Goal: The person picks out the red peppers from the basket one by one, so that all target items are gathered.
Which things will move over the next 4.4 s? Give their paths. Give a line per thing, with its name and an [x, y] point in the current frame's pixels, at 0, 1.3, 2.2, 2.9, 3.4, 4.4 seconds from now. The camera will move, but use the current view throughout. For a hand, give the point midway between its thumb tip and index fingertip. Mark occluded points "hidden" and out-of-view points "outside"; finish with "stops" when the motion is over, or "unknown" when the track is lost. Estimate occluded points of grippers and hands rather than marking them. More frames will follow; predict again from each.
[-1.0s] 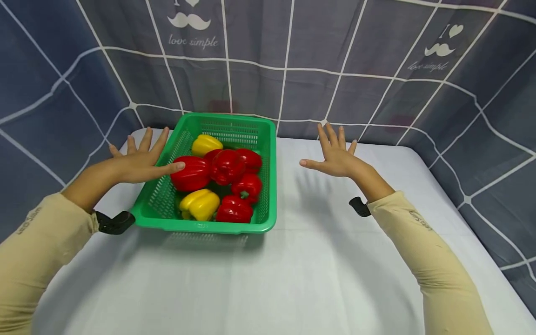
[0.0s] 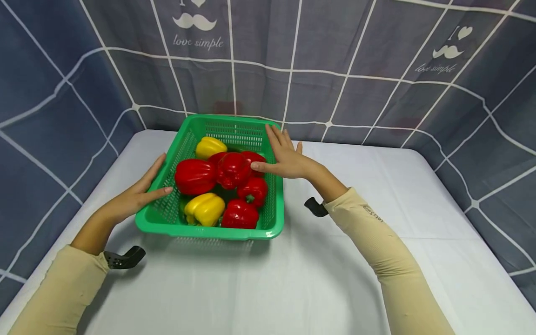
red bell pepper: [234, 170] [234, 170] [234, 170] [236, 170] [237, 170] [246, 157]
right hand: [258, 142] [233, 160] [231, 165] [231, 169] [233, 168] [244, 154]

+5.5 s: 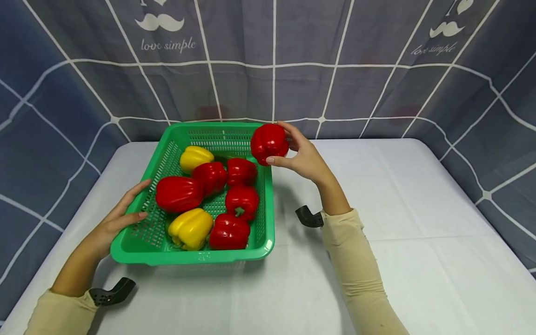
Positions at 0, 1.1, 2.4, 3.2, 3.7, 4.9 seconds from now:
red bell pepper: [270, 143] [287, 142] [288, 156] [285, 164] [285, 167] [282, 169]
right hand: [270, 140] [286, 138] [284, 152] [281, 162] [281, 165] [277, 167]

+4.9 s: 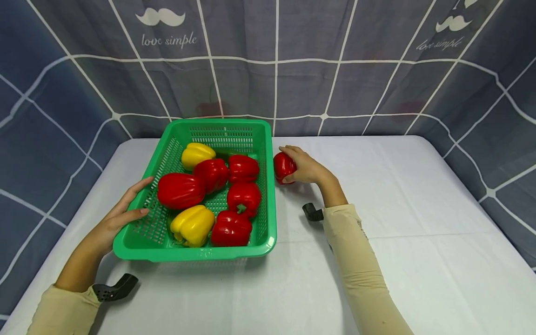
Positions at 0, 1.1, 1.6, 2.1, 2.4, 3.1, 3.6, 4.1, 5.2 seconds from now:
red bell pepper: [285, 167] [276, 173] stops
right hand: [279, 165] [279, 160] [279, 153] [256, 147] [236, 149] [209, 160] [176, 167] [171, 186] [173, 192]

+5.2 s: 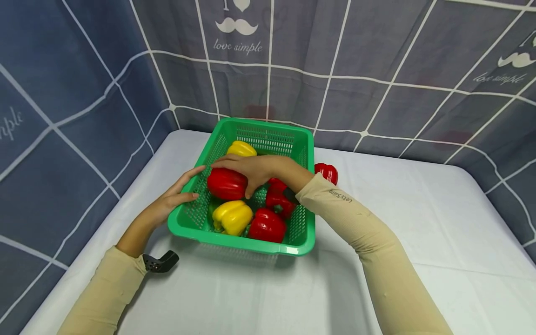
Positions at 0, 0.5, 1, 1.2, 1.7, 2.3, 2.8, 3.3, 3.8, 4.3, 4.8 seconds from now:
large red bell pepper: [227, 182] [228, 180] [231, 176] [232, 174] [243, 167] [268, 162] [285, 162] [303, 160] [318, 161] [338, 161] [350, 165]
right hand: [224, 183] [225, 179] [228, 175] [229, 174] [239, 166] [265, 161] [284, 159] [304, 159] [322, 160] [342, 160] [355, 164]

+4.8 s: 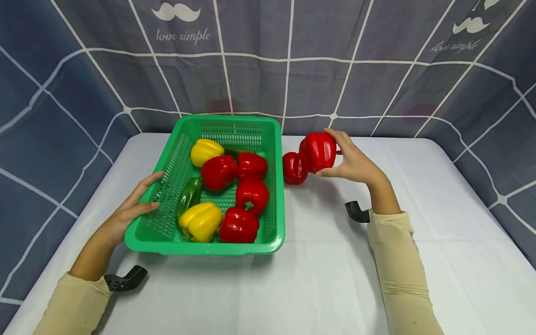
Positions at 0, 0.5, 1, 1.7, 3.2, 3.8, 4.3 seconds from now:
large red bell pepper: [317, 153] [328, 153] [328, 159] [328, 163] hidden [327, 171] [325, 171]
right hand: [320, 151] [328, 153] [329, 157] [328, 162] unknown

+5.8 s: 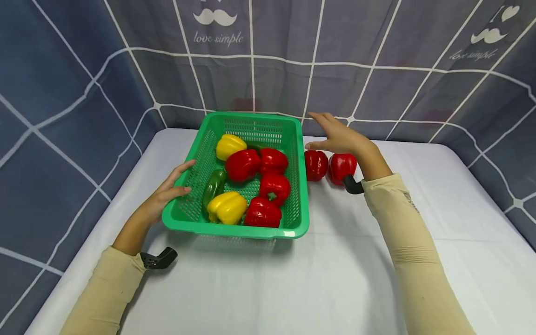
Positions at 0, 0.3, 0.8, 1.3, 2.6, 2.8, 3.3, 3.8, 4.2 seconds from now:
red bell pepper: [242, 166] [242, 166] [242, 166] [242, 166] [237, 180] [237, 180] [239, 172] [255, 148] [272, 146]
right hand: [306, 129] [278, 122] [241, 146] [234, 159] [230, 175] [231, 179] [233, 171] [250, 148] [269, 144]

